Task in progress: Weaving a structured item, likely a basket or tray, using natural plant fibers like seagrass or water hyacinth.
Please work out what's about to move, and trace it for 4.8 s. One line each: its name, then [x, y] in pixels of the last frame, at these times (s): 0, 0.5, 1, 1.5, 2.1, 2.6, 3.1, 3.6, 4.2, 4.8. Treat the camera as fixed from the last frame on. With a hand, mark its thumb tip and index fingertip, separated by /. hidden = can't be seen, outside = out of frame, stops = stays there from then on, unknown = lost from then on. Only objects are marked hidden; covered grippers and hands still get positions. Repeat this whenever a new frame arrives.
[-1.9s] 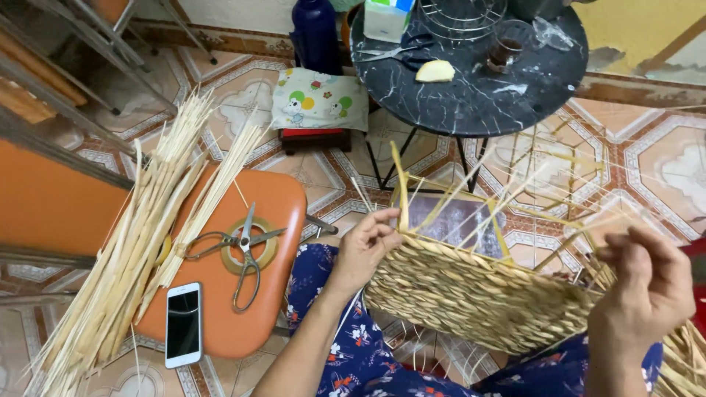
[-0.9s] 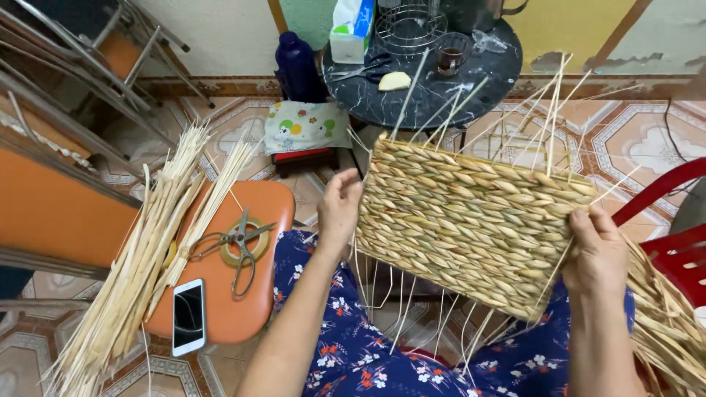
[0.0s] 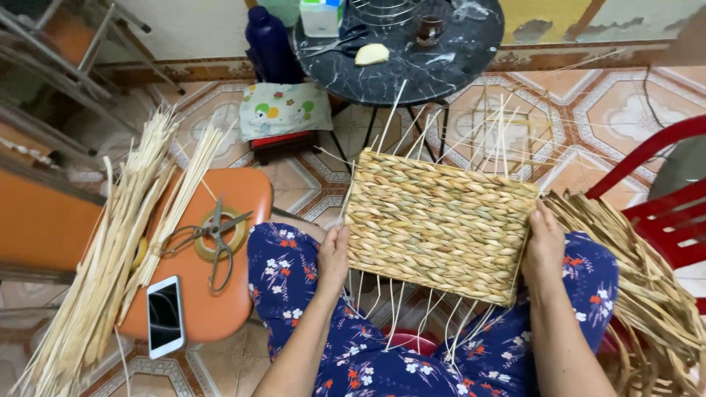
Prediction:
partly woven basket on yellow frame: [439, 226] [421, 221] [435, 230] [433, 225] [434, 222] [431, 214] [441, 201] [441, 201] [429, 205] [434, 207]
large all-metal scissors: [213, 234] [213, 234] [213, 234] [213, 234] [215, 230] [142, 201] [412, 231] [550, 214] [540, 217] [559, 217]
left hand: [345, 228]/[351, 231] [339, 228]/[342, 232] [342, 237]/[342, 239] [330, 256]/[319, 235] [220, 237]/[208, 223] [154, 202]/[154, 207] [407, 219]/[408, 213] [475, 184]/[474, 178] [498, 183]/[496, 179] [439, 156]/[436, 130]
right hand: [535, 212]/[529, 199] [678, 288]/[684, 277] [633, 287]/[631, 277] [501, 241]/[514, 220] [507, 243]/[515, 217] [507, 235]/[517, 211] [430, 283]/[439, 243] [548, 243]/[562, 208] [551, 246]/[552, 207] [554, 244]/[565, 205]

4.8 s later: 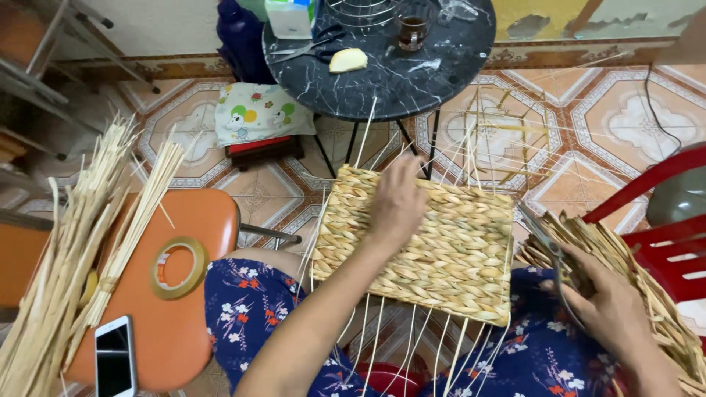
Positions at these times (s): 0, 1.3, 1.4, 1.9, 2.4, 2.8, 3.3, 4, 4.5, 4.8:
partly woven basket on yellow frame: [414, 245] [390, 196] [395, 187] [381, 152] [383, 232] [408, 249] [396, 274] [451, 218] [429, 230] [435, 238]
large all-metal scissors: [555, 256] [572, 320] [539, 323] [458, 309] outside [627, 282] hidden hidden [636, 318] [636, 318]
left hand: [421, 185]/[417, 157] [385, 135]/[385, 123] [413, 123]/[408, 111] [526, 185]/[528, 182] [521, 281]/[529, 266] [540, 317]/[534, 313] [484, 383]/[497, 377] [253, 245]/[257, 212] [282, 301]/[277, 273] outside
right hand: [549, 287]/[561, 242] [554, 338]/[570, 308] [526, 334]/[541, 299] [444, 309]/[444, 284] [683, 349]/[696, 333] [598, 307]/[624, 294] [620, 277]/[616, 268] [623, 262]/[590, 268] [544, 263]/[523, 271] [544, 249]/[530, 257]

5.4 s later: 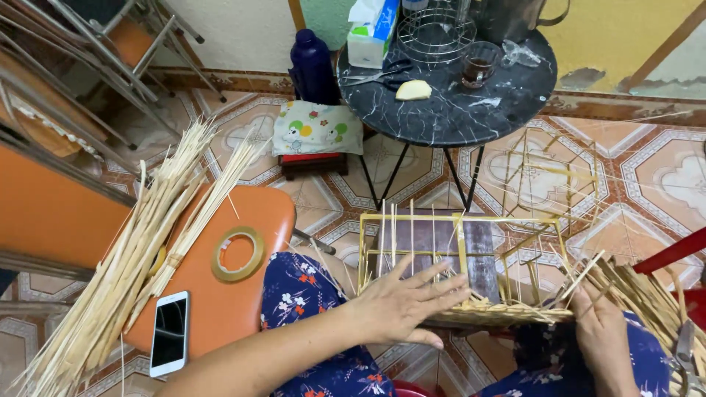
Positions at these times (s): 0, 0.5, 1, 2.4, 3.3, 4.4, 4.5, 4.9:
partly woven basket on yellow frame: [469, 273] [460, 269] [453, 265] [453, 266] [442, 253] [495, 277] [499, 275] [490, 283]
left hand: [437, 351]/[467, 293] [458, 353]/[480, 320] [520, 349]/[578, 303] [492, 310]/[515, 298] [444, 224]/[449, 217] [404, 285]/[392, 253] [413, 275]/[412, 254] [429, 284]/[434, 281]
right hand: [577, 289]/[563, 295] [578, 290]/[564, 289] [573, 288]/[562, 290] [568, 293]/[575, 287] [623, 219]/[570, 215] [592, 318]/[575, 307] [593, 312]/[584, 302] [474, 312]/[493, 282]

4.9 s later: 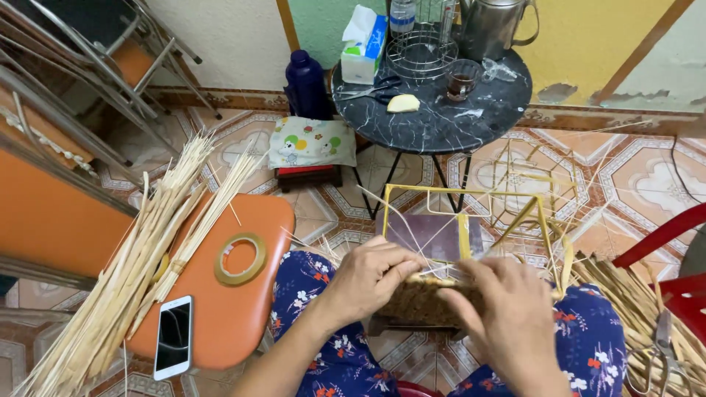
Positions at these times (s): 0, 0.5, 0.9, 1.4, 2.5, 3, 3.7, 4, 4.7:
partly woven basket on yellow frame: [463, 259] [459, 256] [451, 246] [457, 239] [453, 238] [449, 251] [461, 218] [433, 197] [472, 197]
left hand: [412, 264]/[418, 263] [421, 292]/[420, 285] [420, 270]/[414, 278] [446, 241]/[456, 246] [439, 226]/[437, 231] [420, 267]/[411, 268] [507, 278]/[508, 243] [473, 198]/[466, 194] [355, 217]/[361, 203]
right hand: [452, 288]/[467, 261] [435, 286]/[446, 283] [472, 257]/[467, 257] [532, 200]/[520, 191] [498, 242]/[495, 235] [486, 255]/[482, 259] [552, 203]/[551, 181] [534, 299]/[528, 288] [578, 259]/[547, 244]

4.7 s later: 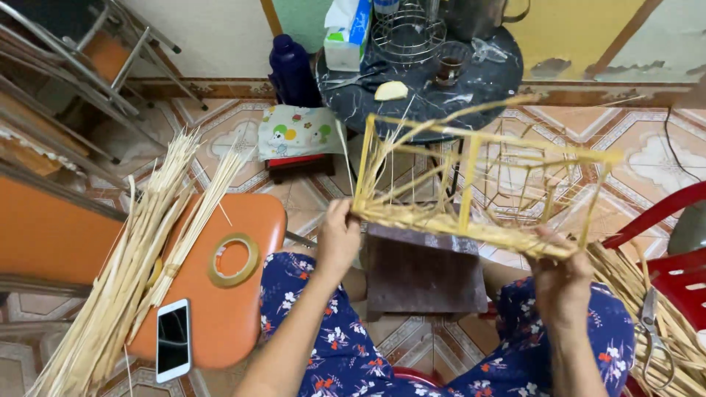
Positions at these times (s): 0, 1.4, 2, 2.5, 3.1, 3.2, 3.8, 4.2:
partly woven basket on yellow frame: [472, 193] [443, 257] [451, 268] [433, 251] stops
left hand: [352, 218]/[357, 204] [355, 266]/[346, 252] [309, 268]/[309, 256] [362, 267]/[362, 266] [361, 258]/[358, 267] [361, 260]/[358, 266] [375, 286]/[371, 274] [371, 291]/[374, 287]
right hand: [582, 253]/[549, 237] [538, 297]/[527, 288] [542, 299]/[533, 291] [489, 327]/[478, 316] [378, 270]/[384, 252] [377, 268]/[380, 244] [384, 267]/[384, 257] [388, 297]/[390, 294]

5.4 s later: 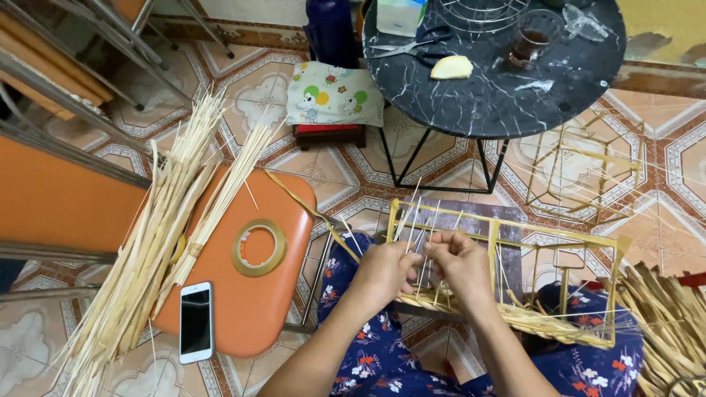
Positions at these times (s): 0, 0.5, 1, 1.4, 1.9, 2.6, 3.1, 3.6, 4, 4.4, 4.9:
left hand: [418, 259]/[419, 254] [430, 278]/[430, 273] [442, 299]/[437, 290] [433, 289]/[428, 290] [453, 326]/[455, 317] [458, 308]/[445, 299] [449, 290]/[442, 292] [460, 290]/[452, 292] [458, 288]/[450, 288] [453, 302]/[458, 284] [437, 308]/[444, 302]
right hand: [429, 246]/[431, 241] [456, 250]/[452, 240] [451, 286]/[450, 283] [455, 274]/[457, 268] [456, 333]/[462, 331] [462, 269]/[469, 258] [455, 257]/[468, 241] [501, 341]/[506, 321] [474, 276]/[483, 257] [461, 290]/[455, 286] [436, 325]/[409, 287]

